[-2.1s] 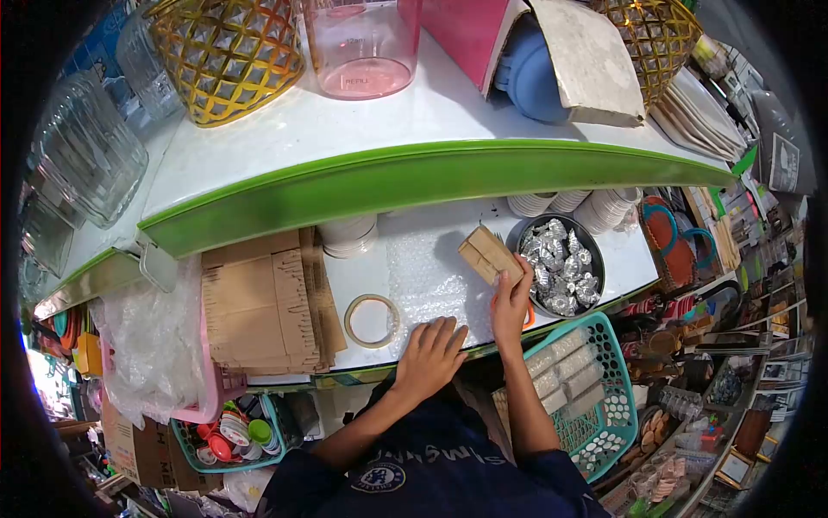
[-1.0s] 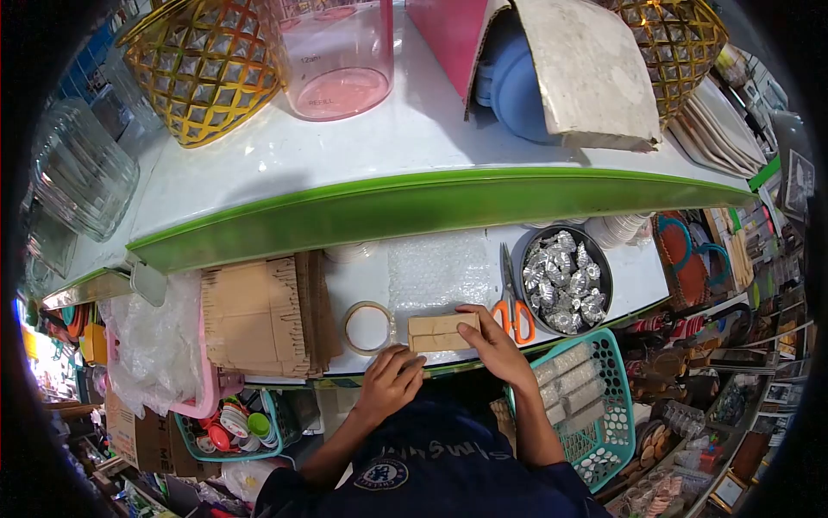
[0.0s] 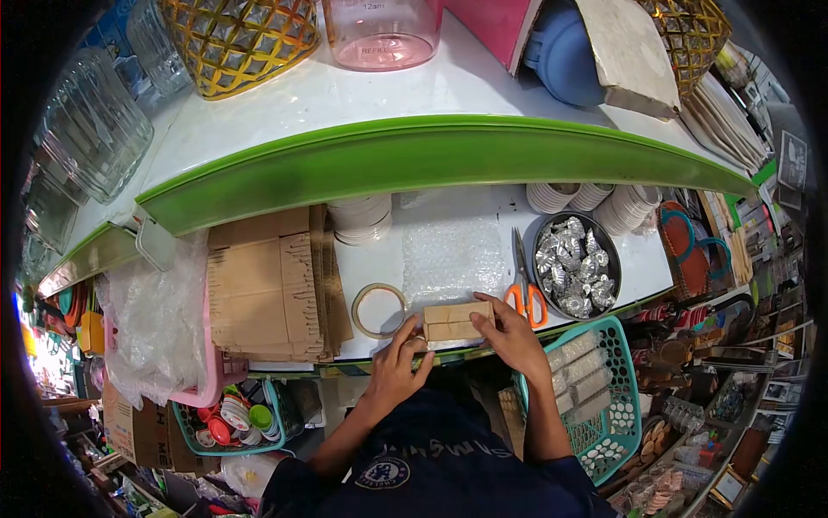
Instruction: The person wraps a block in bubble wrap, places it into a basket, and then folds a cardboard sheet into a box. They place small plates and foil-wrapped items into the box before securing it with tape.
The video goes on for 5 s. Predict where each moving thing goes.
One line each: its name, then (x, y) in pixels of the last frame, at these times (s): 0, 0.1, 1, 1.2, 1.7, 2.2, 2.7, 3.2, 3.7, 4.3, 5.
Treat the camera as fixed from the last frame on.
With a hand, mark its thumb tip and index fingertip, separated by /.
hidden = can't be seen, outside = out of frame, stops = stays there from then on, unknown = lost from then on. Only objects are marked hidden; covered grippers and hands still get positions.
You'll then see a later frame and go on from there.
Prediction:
left hand: (430, 352)/(420, 344) (432, 353)/(423, 338) (436, 354)/(437, 326) (437, 353)/(439, 324) (434, 353)/(436, 324) (445, 351)/(439, 321) (451, 341)/(440, 315) (450, 340)/(439, 314) (457, 346)/(438, 314) (454, 339)/(441, 314) (449, 345)/(439, 320)
right hand: (473, 315)/(477, 299) (474, 318)/(482, 297) (476, 329)/(482, 309) (470, 348)/(479, 310) (478, 348)/(479, 306) stops

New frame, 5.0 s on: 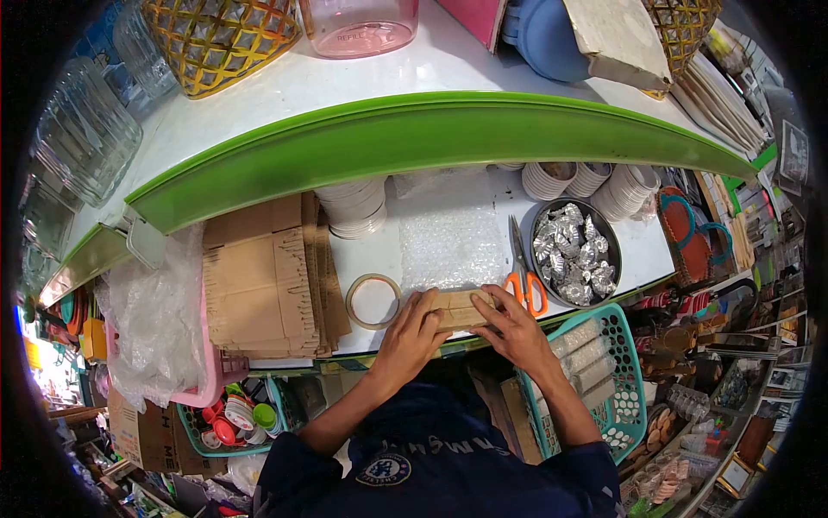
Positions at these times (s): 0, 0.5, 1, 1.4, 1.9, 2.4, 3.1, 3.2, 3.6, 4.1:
small brown cardboard block: (458, 310) (463, 324) (461, 318) (461, 310) (459, 314) (461, 318) (458, 304) (457, 301) (456, 292) (453, 293)
left hand: (447, 336)/(436, 311) (455, 354)/(440, 324) (453, 339)/(440, 299) (452, 329)/(439, 288) (451, 328)/(434, 288) (480, 305)/(446, 280) (482, 375)/(490, 341) (477, 371)/(491, 336) (462, 340)/(491, 314) (463, 333)/(490, 311)
right hand: (476, 332)/(472, 296) (482, 348)/(479, 308) (482, 332)/(480, 293) (482, 324)/(481, 292) (477, 328)/(475, 296) (479, 329)/(482, 300) (476, 317)/(475, 296) (475, 314)/(473, 291) (474, 305)/(469, 287) (472, 296)/(461, 285)

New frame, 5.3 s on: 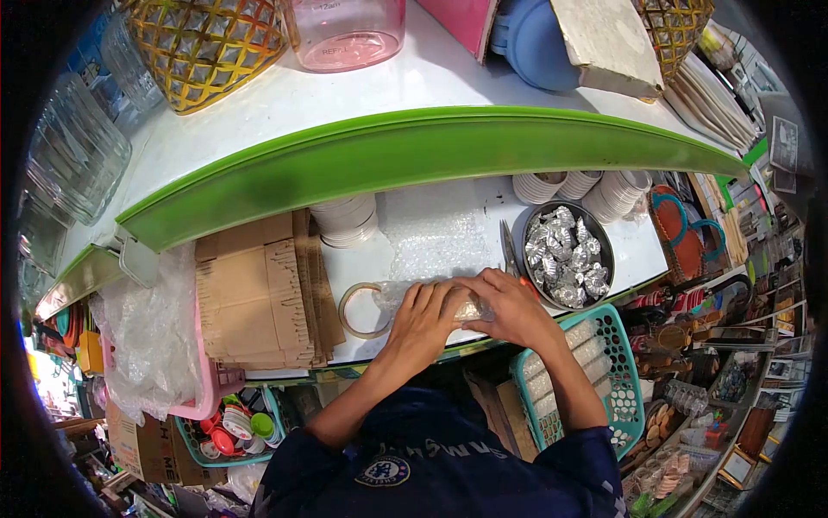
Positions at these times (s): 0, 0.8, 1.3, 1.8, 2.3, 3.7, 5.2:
small brown cardboard block: (455, 304) (451, 331) (455, 331) (450, 330) (450, 321) (445, 307) (445, 306)
left hand: (458, 323)/(463, 294) (445, 353)/(453, 314) (445, 351)/(452, 317) (441, 351)/(451, 314) (438, 346)/(440, 305) (431, 304)/(417, 285) (443, 325)/(439, 289)
right hand: (468, 325)/(460, 281) (471, 353)/(465, 313) (466, 355)/(463, 313) (468, 349)/(465, 310) (469, 340)/(468, 302) (465, 301)/(467, 281) (458, 322)/(457, 285)

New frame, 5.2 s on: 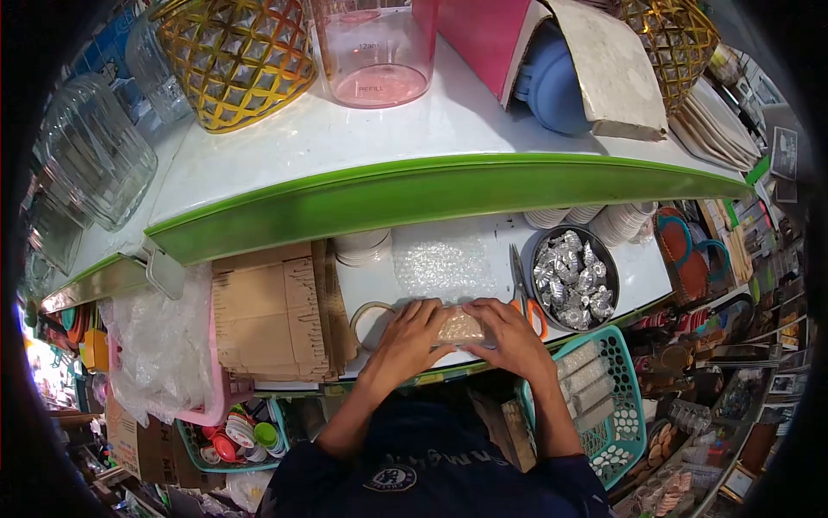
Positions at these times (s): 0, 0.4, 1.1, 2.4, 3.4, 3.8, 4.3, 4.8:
small brown cardboard block: (455, 326) (461, 346) (463, 341) (458, 328) (462, 344) stops
clear bubble wrap sheet: (445, 284) (447, 295) (447, 293) (442, 276) (437, 302) (438, 301) (441, 304) (445, 309)
left hand: (453, 344)/(450, 310) (457, 365)/(455, 332) (460, 345)/(452, 317) (486, 299)/(468, 288) (453, 367)/(456, 327) stops
right hand: (468, 342)/(468, 307) (477, 365)/(471, 331) (472, 357)/(471, 319) (473, 349)/(473, 312) (467, 368)/(468, 331) (468, 364)/(465, 326) (478, 341)/(481, 320) (465, 276)/(469, 268)

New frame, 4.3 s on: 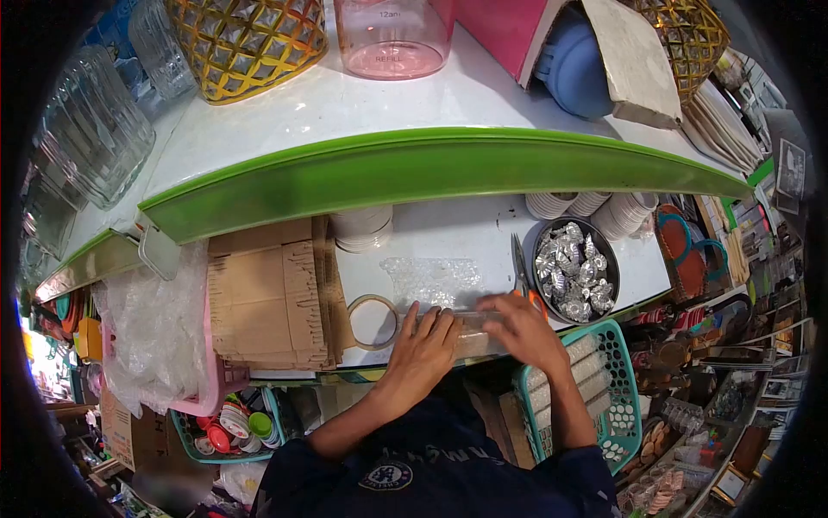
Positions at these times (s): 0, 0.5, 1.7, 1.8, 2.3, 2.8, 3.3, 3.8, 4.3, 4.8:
small brown cardboard block: (467, 335) (464, 330) (466, 321) (465, 320) (457, 320) (463, 330) (463, 330) (463, 316) stops
clear bubble wrap sheet: (442, 291) (446, 297) (452, 295) (451, 293) (448, 294) (456, 307) stops
left hand: (449, 358)/(459, 317) (449, 356)/(455, 313) (452, 345)/(453, 301) (451, 344)/(453, 299) (455, 341)/(450, 301) (455, 350)/(458, 303) (450, 351)/(451, 313) (451, 337)/(441, 309) (452, 340)/(441, 306) (452, 336)/(445, 292)
right hand: (480, 330)/(483, 309) (466, 264)/(471, 256) (477, 261)/(477, 256) (476, 262)/(476, 256) (470, 340)/(467, 299) (482, 347)/(476, 310) (484, 355)/(471, 312) (485, 340)/(481, 302) (485, 333)/(483, 301) (486, 321)/(491, 298)

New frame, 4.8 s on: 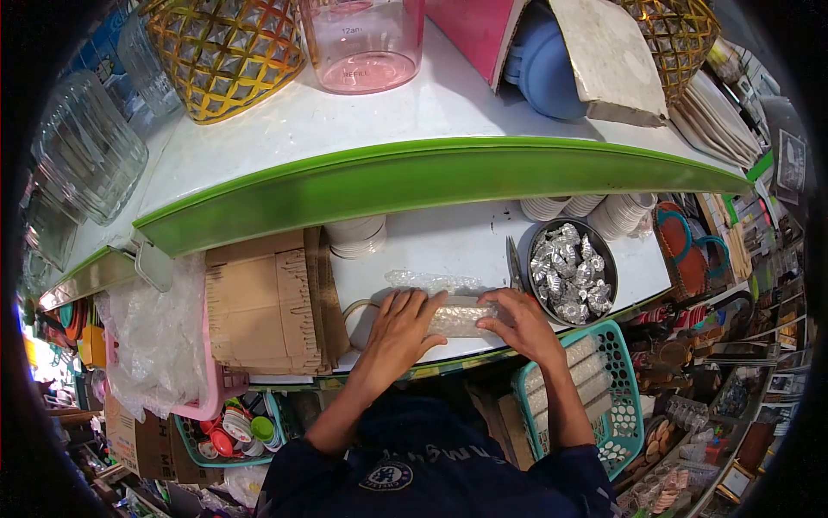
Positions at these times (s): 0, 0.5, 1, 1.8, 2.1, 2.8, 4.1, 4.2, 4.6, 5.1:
small brown cardboard block: (455, 317) (454, 310) (454, 320) (449, 310) (443, 312) (451, 386) (583, 427) (582, 427) (558, 431) (559, 430)
clear bubble wrap sheet: (453, 311) (451, 306) (452, 317) (445, 309) (439, 311) (455, 383) (583, 427) (582, 427) (558, 431) (559, 430)
left hand: (445, 340)/(438, 297) (447, 330)/(434, 289) (443, 342)/(432, 301) (436, 351)/(422, 327) (438, 335)/(433, 315) (457, 412)/(449, 368) (570, 434)/(577, 417) (567, 429)/(581, 412) (561, 431)/(575, 421) (551, 433)/(568, 421)
right hand: (479, 326)/(484, 302) (477, 328)/(480, 299) (479, 342)/(480, 307) (477, 330)/(484, 297) (474, 342)/(483, 307) (471, 410)/(487, 379) (569, 444)/(567, 434) (567, 441)/(562, 432) (552, 435)/(545, 430) (555, 433)/(549, 428)

